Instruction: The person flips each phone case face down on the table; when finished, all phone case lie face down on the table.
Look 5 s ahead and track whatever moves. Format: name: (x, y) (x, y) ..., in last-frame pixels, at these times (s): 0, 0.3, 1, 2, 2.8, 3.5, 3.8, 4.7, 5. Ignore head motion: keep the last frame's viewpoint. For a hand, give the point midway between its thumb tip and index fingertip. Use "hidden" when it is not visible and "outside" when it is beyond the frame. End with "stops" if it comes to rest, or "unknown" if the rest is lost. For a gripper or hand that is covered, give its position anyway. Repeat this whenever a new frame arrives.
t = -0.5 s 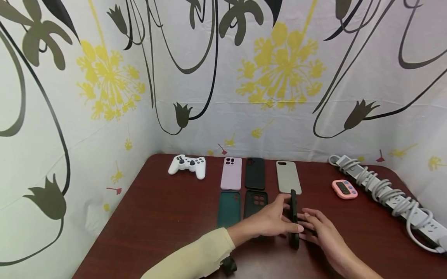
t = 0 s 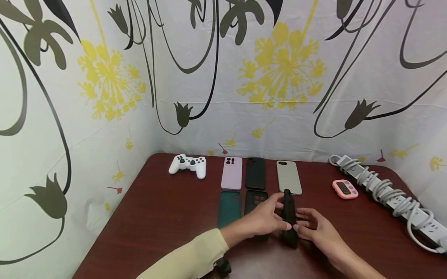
dark gray phone case with orange print: (256, 212) (256, 212) (256, 212) (256, 212) (256, 212) (256, 212) (257, 216) (262, 219) (262, 218)
left hand: (292, 209) (289, 209) (290, 215) (292, 220) (281, 206) (254, 207) (255, 212) (262, 216) (265, 218)
right hand: (299, 216) (301, 216) (309, 215) (309, 215) (303, 208) (282, 214) (273, 219) stops

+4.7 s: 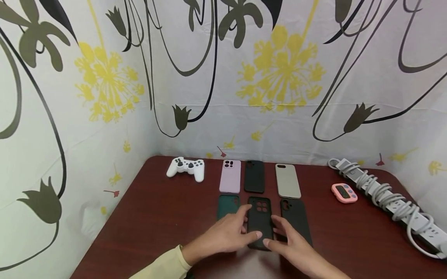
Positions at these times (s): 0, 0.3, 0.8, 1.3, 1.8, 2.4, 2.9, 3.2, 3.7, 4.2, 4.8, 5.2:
dark gray phone case with orange print: (260, 223) (261, 223) (261, 223) (266, 225) (266, 224) (264, 222) (257, 222) (254, 221) (251, 221) (252, 222) (257, 219) (258, 218)
left hand: (261, 220) (263, 222) (262, 224) (267, 222) (270, 217) (271, 213) (262, 211) (259, 209) (251, 210) (249, 212) (253, 212) (255, 214)
right hand: (274, 224) (274, 222) (276, 218) (289, 214) (284, 212) (279, 210) (268, 214) (263, 215) (259, 219) (263, 217) (274, 212) (272, 211)

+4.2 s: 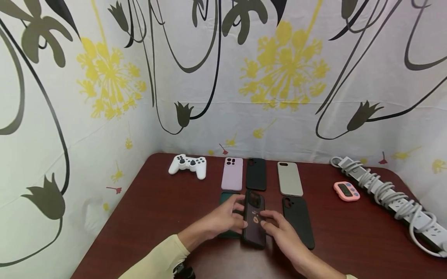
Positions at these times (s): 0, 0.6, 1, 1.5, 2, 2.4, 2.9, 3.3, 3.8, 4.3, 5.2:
left hand: (251, 210) (255, 210) (257, 212) (254, 213) (253, 215) (253, 212) (254, 213) (255, 208) (232, 195) (220, 203) (223, 203)
right hand: (265, 215) (276, 209) (275, 209) (272, 211) (271, 214) (270, 215) (269, 216) (266, 214) (255, 211) (237, 215) (236, 214)

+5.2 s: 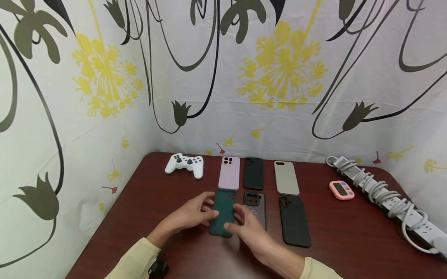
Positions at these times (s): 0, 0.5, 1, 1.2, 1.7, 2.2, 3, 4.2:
dark green phone case: (223, 214) (228, 215) (231, 215) (232, 215) (231, 213) (228, 211) (219, 212) (222, 212)
left hand: (221, 202) (227, 204) (232, 205) (233, 206) (235, 205) (234, 204) (222, 202) (219, 207)
right hand: (234, 213) (240, 214) (245, 209) (247, 205) (248, 197) (241, 199) (225, 211) (234, 211)

